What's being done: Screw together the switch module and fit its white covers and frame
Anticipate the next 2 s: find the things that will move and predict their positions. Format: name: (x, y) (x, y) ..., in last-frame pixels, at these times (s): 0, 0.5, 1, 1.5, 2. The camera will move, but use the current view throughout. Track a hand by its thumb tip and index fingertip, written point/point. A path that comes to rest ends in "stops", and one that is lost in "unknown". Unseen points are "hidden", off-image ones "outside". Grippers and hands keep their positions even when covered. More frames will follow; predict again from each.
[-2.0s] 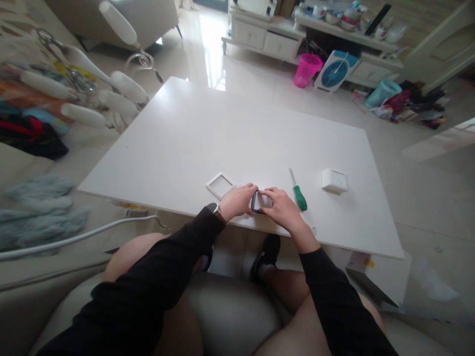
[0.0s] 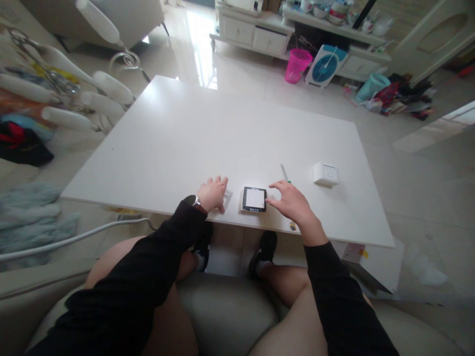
white square switch frame: (220, 198) (230, 202) (243, 200) (255, 198) (255, 199)
left hand: (221, 211)/(226, 190) (240, 193)/(238, 190) (253, 185)/(247, 184) (247, 215)/(255, 187) (245, 210)/(254, 189)
right hand: (268, 198)/(268, 189) (260, 198)/(259, 187) (254, 213)/(247, 186) (262, 211)/(258, 188) (263, 211)/(260, 188)

